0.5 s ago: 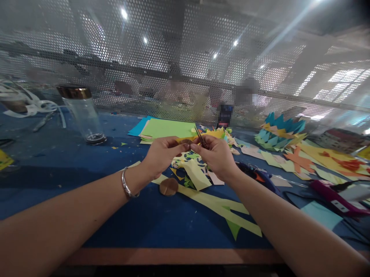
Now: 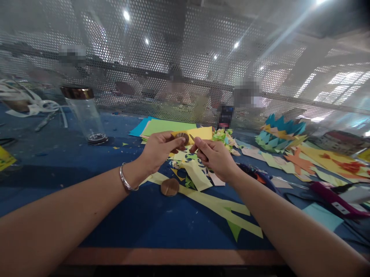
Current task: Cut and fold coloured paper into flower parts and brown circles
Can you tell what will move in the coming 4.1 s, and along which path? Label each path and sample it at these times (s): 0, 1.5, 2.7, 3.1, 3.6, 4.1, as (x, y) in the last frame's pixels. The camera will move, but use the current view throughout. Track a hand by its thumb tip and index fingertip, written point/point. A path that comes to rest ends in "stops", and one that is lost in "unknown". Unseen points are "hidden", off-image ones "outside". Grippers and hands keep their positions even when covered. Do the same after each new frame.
yellow paper strip: (197, 134) (189, 134) (178, 133) (194, 136) (200, 140) (187, 141)
small brown cardboard circle: (182, 139) (185, 142) (184, 141) (184, 139) (187, 143) (188, 145)
left hand: (187, 139)/(187, 140) (188, 143)/(182, 152) (190, 142)/(187, 146) (188, 141)/(188, 141) (191, 145)/(191, 146) (191, 148)/(192, 148)

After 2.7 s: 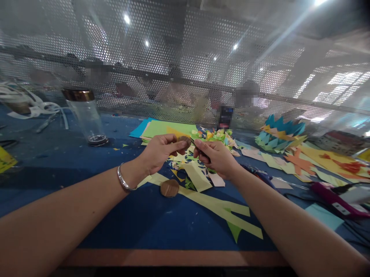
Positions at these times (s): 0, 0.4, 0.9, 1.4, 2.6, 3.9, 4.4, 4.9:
yellow paper strip: (178, 134) (194, 137) (200, 141) (187, 142) (190, 151) (191, 157) (195, 159) (195, 154)
small brown cardboard circle: (184, 142) (184, 140) (187, 144) (188, 145) (186, 146) (183, 147) (188, 150) (184, 144)
small dark scissors: (199, 148) (199, 148) (198, 149) (199, 150) (198, 150) (204, 141) stops
left hand: (190, 143)/(187, 146) (188, 142)/(188, 141) (191, 146)/(191, 147) (191, 149)/(192, 149) (189, 149)/(189, 150) (190, 150)/(188, 150) (193, 156)/(192, 153) (189, 144)/(188, 145)
right hand: (196, 139)/(197, 157) (197, 138)/(197, 156) (196, 139)/(197, 157) (195, 141)/(198, 158) (194, 143)/(199, 159) (198, 139)/(202, 152) (191, 150)/(196, 151) (201, 135)/(199, 148)

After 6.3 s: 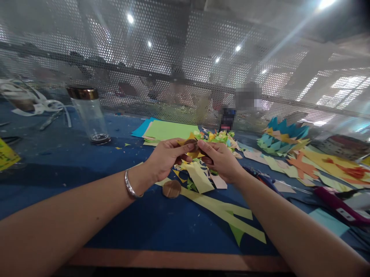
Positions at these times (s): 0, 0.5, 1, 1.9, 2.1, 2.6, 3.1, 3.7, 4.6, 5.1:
yellow paper strip: (193, 151) (194, 152) (194, 153) (193, 153) (193, 152) (192, 154) (188, 149) (184, 150) stops
small brown cardboard circle: (191, 145) (191, 145) (191, 145) (191, 145) (191, 145) (189, 146) (189, 147) (185, 152) (186, 154) (187, 155)
small dark scissors: (203, 152) (203, 152) (203, 152) (203, 153) (203, 153) (200, 152) (200, 152) (195, 154) (196, 153) (201, 150)
left hand: (196, 146)/(195, 145) (196, 145)/(195, 146) (195, 146)/(194, 147) (196, 146)/(194, 147) (196, 146)/(191, 149) (194, 147)/(191, 149) (193, 147)/(195, 149) (190, 151)/(192, 155) (190, 156)/(192, 158) (192, 156)/(193, 159)
right hand: (198, 142)/(199, 155) (199, 141)/(197, 154) (199, 141)/(200, 154) (198, 142)/(196, 153) (198, 142)/(197, 155) (197, 143)/(205, 160) (196, 145)/(204, 160) (192, 149)/(201, 163) (192, 152)/(204, 165) (196, 147)/(201, 158)

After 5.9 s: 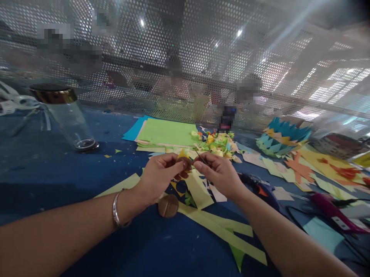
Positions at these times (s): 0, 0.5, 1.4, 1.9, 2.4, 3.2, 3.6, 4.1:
yellow paper strip: (183, 155) (182, 162) (159, 155) stops
small brown cardboard circle: (184, 163) (179, 154) (187, 164) (188, 166) stops
small dark scissors: (202, 158) (196, 161) (196, 160) (196, 162) (197, 164) stops
yellow paper circle: hidden hidden (184, 156) (187, 158) (187, 160) (189, 162) stops
left hand: (189, 163)/(189, 167) (180, 153)/(181, 155) (190, 164)/(191, 169) (192, 167)/(192, 173) (192, 168)/(189, 175) (192, 169)/(183, 178) stops
right hand: (195, 163)/(196, 169) (194, 163)/(198, 174) (195, 165)/(200, 175) (195, 167)/(201, 179) stops

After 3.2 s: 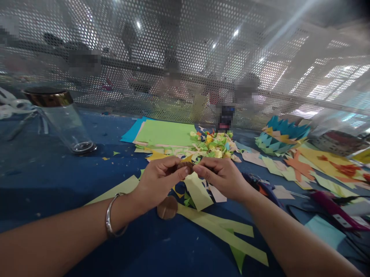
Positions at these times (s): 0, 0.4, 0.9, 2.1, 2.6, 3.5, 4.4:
small brown cardboard circle: (186, 168) (186, 168) (187, 168) (185, 170) (185, 171) (179, 163) (188, 211)
small dark scissors: (195, 165) (196, 165) (196, 165) (196, 167) (198, 168) (204, 167) (203, 178)
yellow paper circle: (187, 163) (187, 162) (189, 163) hidden hidden hidden (172, 226)
left hand: (190, 170)/(182, 179) (191, 170)/(183, 179) (191, 171)/(184, 180) (189, 174)/(175, 182) (186, 176)/(181, 184) (188, 168)/(185, 161) (183, 209)/(177, 198)
right hand: (194, 168)/(202, 179) (195, 168)/(204, 179) (195, 169)/(202, 180) (194, 172)/(202, 182) (194, 173)/(203, 183) (196, 170)/(212, 177) (195, 183)/(210, 185)

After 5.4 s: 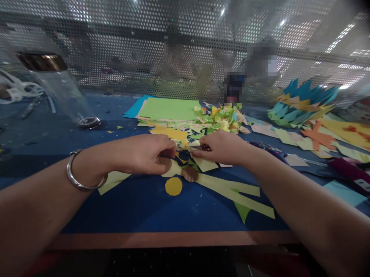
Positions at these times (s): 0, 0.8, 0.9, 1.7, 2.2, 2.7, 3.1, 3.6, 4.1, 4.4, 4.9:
larger brown cardboard circle: (157, 167) (148, 174) stops
pale yellow-green paper circle: (172, 168) (165, 171) (165, 170) (178, 136) (181, 139) (183, 140) (183, 135) stops
left hand: (165, 167)/(170, 161) (164, 170)/(168, 162) (166, 168)/(167, 164) (182, 136)/(178, 129) (187, 135)/(184, 140) (190, 142)/(187, 141) (187, 137)/(185, 141) (188, 140)/(184, 140) (184, 144)/(183, 144) (183, 144)/(182, 146) (182, 141)/(180, 142)
right hand: (193, 153)/(209, 153) (194, 153)/(207, 152) (194, 153)/(207, 152) (187, 145)/(185, 138) (189, 142)/(189, 143) (188, 141)/(192, 144) (188, 140)/(194, 142) (189, 137)/(195, 142) (187, 139)/(195, 144) (187, 141)/(195, 144) (189, 144)/(192, 146)

